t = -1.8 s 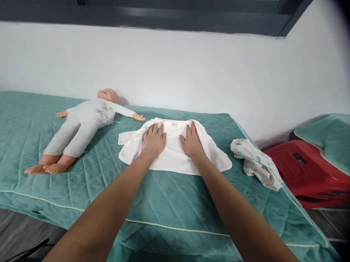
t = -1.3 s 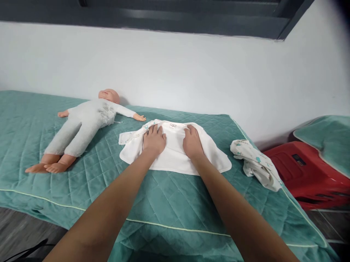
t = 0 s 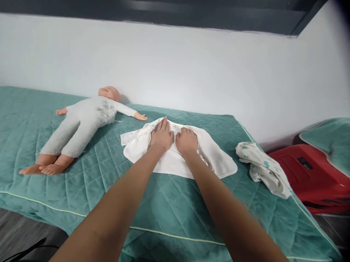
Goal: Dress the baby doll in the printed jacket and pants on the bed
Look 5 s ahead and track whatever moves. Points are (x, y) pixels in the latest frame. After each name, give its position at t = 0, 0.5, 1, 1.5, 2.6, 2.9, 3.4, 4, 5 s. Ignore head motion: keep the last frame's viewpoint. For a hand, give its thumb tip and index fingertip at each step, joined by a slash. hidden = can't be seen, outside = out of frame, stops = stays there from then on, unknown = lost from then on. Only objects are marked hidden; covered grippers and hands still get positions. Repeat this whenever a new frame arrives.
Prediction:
left hand: (172, 131)/(169, 121) (171, 131)/(168, 122) (171, 137)/(169, 130) (166, 166)/(165, 165) (132, 148)/(125, 145) (132, 149)/(127, 146) (131, 151)/(127, 148) (140, 158)/(144, 157) (137, 131)/(133, 125)
right hand: (180, 133)/(180, 131) (176, 133)/(181, 127) (174, 135)/(181, 128) (182, 154)/(182, 147) (159, 135)/(163, 129) (155, 128)/(160, 124) (159, 127)/(162, 123) (166, 126)/(167, 121) (170, 131)/(169, 128)

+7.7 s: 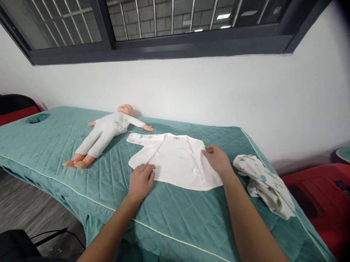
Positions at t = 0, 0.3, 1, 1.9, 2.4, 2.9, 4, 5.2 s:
white printed baby jacket: (176, 161) (176, 161) (176, 161) (179, 156) (179, 156) (179, 156) (179, 156) (167, 160)
baby doll: (112, 125) (112, 125) (112, 125) (112, 125) (112, 125) (114, 123) (178, 145) (189, 154)
left hand: (151, 170)/(155, 170) (150, 170)/(155, 170) (149, 169)/(154, 168) (147, 168)/(153, 168) (88, 135)/(87, 131) (94, 122)/(103, 128) unknown
right hand: (204, 151)/(207, 149) (207, 149)/(210, 152) (223, 145)/(225, 146) (149, 147)/(151, 138) (128, 111)/(136, 108) (118, 103)/(128, 111) (181, 115)/(190, 117) (156, 136)/(162, 134)

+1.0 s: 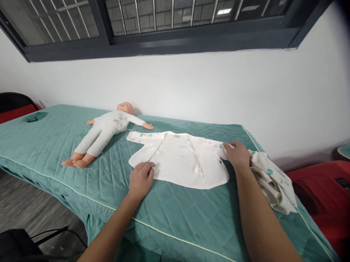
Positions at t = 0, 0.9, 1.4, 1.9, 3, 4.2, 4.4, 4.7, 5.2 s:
white printed baby jacket: (177, 159) (180, 154) (180, 154) (180, 154) (180, 154) (168, 158) stops
baby doll: (111, 124) (111, 124) (111, 124) (113, 121) (179, 143) (190, 152) (192, 153) (196, 152) (191, 150)
left hand: (149, 168)/(154, 167) (148, 166)/(153, 167) (86, 133)/(86, 129) (93, 120)/(102, 126) unknown
right hand: (225, 143)/(227, 144) (149, 146)/(151, 136) (127, 109)/(135, 106) (117, 101)/(127, 109) (181, 113)/(191, 114) (156, 134)/(162, 132) (159, 136)/(164, 135) (162, 137)/(167, 136) (179, 127)/(179, 125)

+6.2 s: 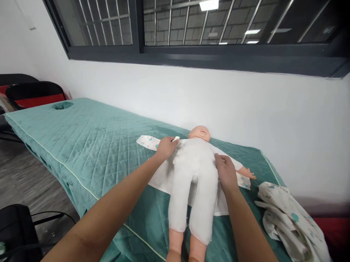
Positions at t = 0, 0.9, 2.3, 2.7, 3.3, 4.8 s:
white printed baby jacket: (168, 173) (203, 183) (206, 189) (201, 189) hidden hidden
baby doll: (195, 162) (186, 162) (185, 162) (184, 162) (181, 162) (180, 159)
left hand: (178, 139)/(177, 145) (190, 141)/(189, 141) (187, 148)/(188, 144) (216, 155)/(215, 152) (222, 164)/(226, 165) (217, 164)/(216, 162)
right hand: (216, 154)/(215, 158) (205, 157)/(206, 155) (202, 156)/(203, 155) (199, 158)/(199, 152) unknown

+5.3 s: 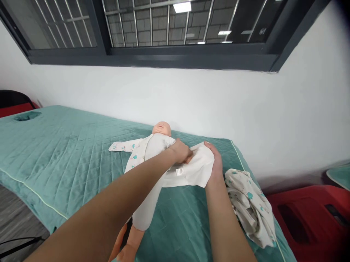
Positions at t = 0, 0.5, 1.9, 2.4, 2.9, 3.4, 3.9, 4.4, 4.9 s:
white printed baby jacket: (175, 170) (173, 161) (149, 158) (148, 160) (146, 162) (157, 154) (160, 150) stops
baby doll: (156, 158) (156, 157) (150, 167) (150, 167) (150, 167) (155, 160) (150, 152) stops
left hand: (185, 159)/(184, 158) (172, 144)/(173, 142) (126, 185)/(128, 176) (119, 182)/(121, 179) (116, 172)/(117, 167) (145, 139)/(150, 140) (136, 131)/(140, 131) (121, 134)/(122, 133) (120, 134)/(113, 132)
right hand: (203, 140)/(198, 151) (177, 144)/(177, 137) (163, 187)/(171, 171) (169, 191)/(172, 181) (176, 197)/(178, 182) (174, 147)/(171, 146) (182, 146)/(179, 151) (166, 130)/(169, 134) (161, 128)/(162, 131)

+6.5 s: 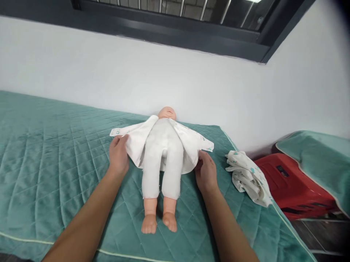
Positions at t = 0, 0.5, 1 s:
left hand: (129, 135)/(127, 141) (135, 164)/(139, 162) (141, 169)/(141, 170)
right hand: (199, 151)/(198, 156) (209, 188)/(208, 186) (251, 259)/outside

